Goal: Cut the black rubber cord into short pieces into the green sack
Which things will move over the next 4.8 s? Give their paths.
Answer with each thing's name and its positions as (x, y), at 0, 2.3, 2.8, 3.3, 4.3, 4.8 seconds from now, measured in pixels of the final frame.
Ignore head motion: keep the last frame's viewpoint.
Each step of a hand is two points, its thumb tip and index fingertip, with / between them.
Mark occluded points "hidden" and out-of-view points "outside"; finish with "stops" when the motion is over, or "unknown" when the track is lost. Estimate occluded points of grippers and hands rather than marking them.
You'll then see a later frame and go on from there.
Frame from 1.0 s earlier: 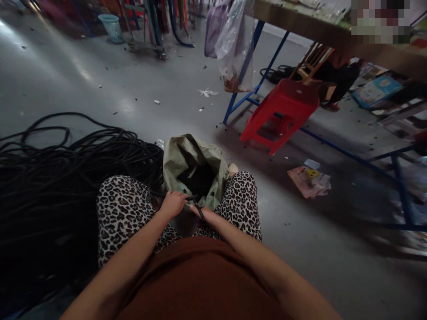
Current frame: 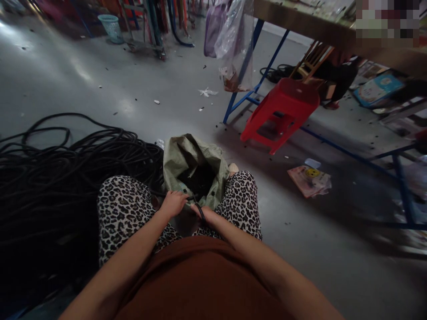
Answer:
black-handled scissors: (198, 206) (213, 207) (210, 207) (206, 207) (199, 205) (199, 205)
right hand: (190, 205)/(191, 214) (210, 201)/(208, 206) unknown

